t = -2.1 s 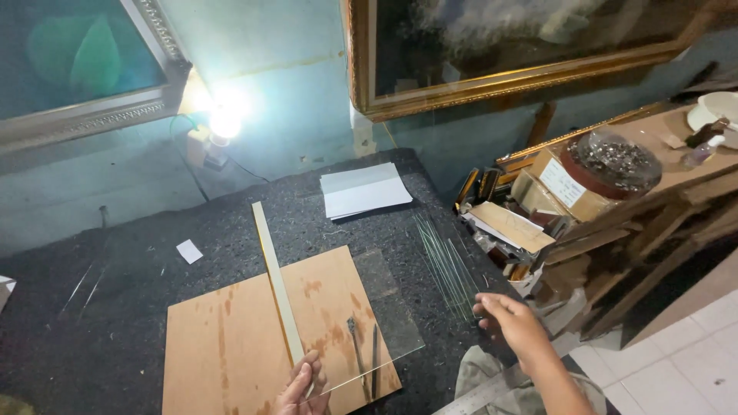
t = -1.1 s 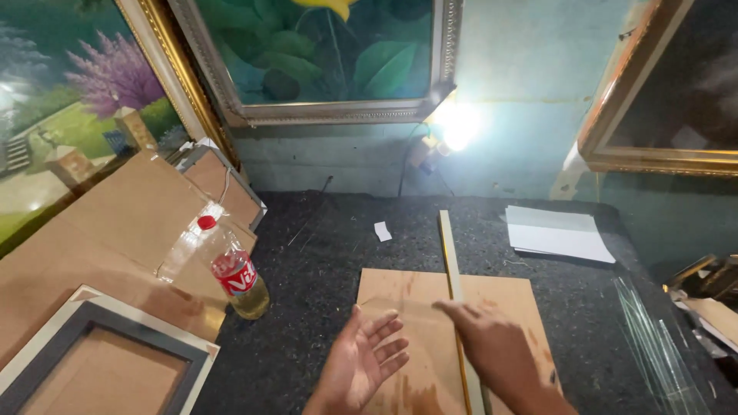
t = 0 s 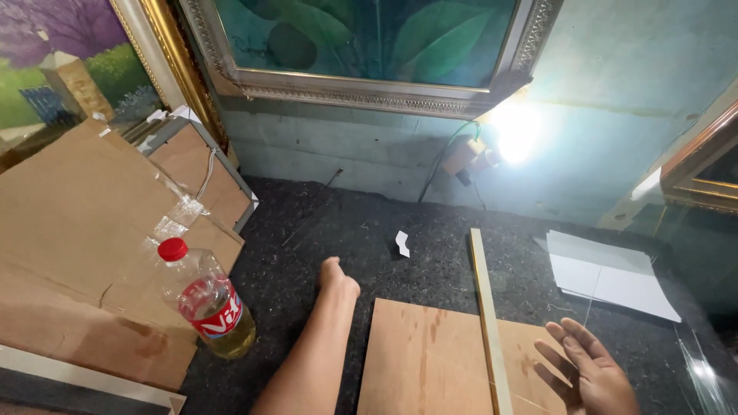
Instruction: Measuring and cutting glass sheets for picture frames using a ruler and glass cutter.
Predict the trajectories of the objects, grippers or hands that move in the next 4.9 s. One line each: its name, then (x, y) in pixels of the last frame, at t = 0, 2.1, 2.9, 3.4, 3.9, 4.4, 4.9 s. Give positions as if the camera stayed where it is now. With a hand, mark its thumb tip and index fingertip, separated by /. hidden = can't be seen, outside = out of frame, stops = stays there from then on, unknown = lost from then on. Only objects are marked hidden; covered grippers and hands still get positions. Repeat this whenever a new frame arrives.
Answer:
clear glass pane: (548, 317) (324, 282) (321, 285) (321, 283) (344, 266) (398, 409) outside
left hand: (334, 257)/(340, 266) (310, 324)/(311, 327) (319, 305)/(305, 291) (296, 284)/(272, 286) (305, 279)/(313, 266) outside (474, 380)/(509, 381)
right hand: (570, 331)/(561, 321) (374, 233)/(375, 227) (355, 296)/(354, 295) (353, 300)/(359, 299) (388, 313)/(390, 316) outside outside

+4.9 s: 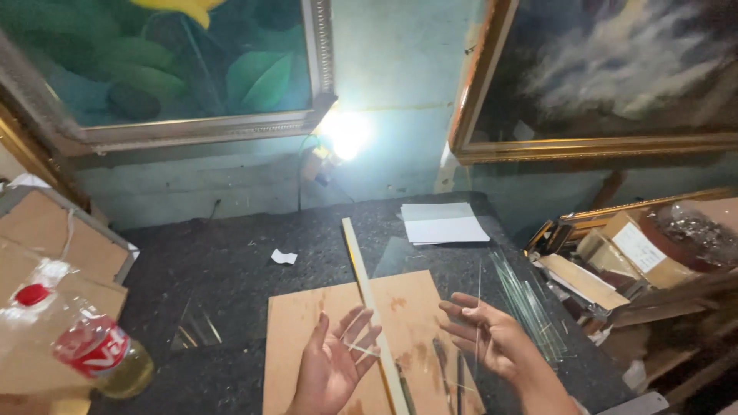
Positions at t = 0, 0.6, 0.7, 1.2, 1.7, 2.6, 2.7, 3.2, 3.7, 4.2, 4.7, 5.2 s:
clear glass pane: (421, 305) (438, 214) (438, 211) (432, 193) (419, 208) (228, 331) (230, 327) (238, 288) (306, 359) (310, 365) (315, 359) (310, 346)
left hand: (327, 314)/(358, 310) (379, 260)/(395, 257) (377, 247)/(393, 244) (366, 237)/(381, 234) (353, 255)/(359, 255) (205, 357)/(228, 357) (210, 344)/(231, 350) (238, 317)/(244, 309) (319, 403)/(317, 395) (301, 411)/outside (268, 402)/(253, 401) (268, 372)/(271, 371)
right hand: (465, 310)/(453, 298) (440, 215)/(439, 216) (432, 209)/(432, 211) (429, 174)/(442, 191) (434, 194)/(434, 197) (278, 347)/(270, 346) (275, 352)/(269, 350) (287, 341)/(281, 340) (342, 384)/(346, 365) (387, 407)/(401, 374) (400, 406)/(416, 367) (391, 406)/(381, 385)

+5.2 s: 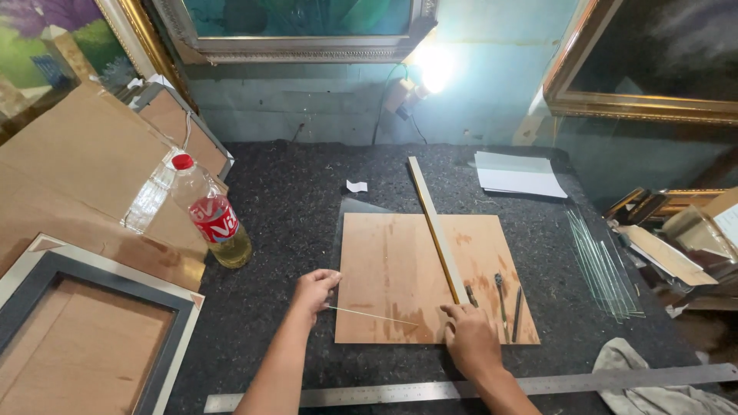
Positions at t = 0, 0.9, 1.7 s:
plywood board: (429, 276) (414, 262) (417, 268)
left hand: (340, 277)/(342, 277) (325, 287)/(325, 273) (329, 296)/(325, 284)
right hand: (450, 323)/(442, 306) (513, 292)/(516, 275) (521, 290)/(518, 281)

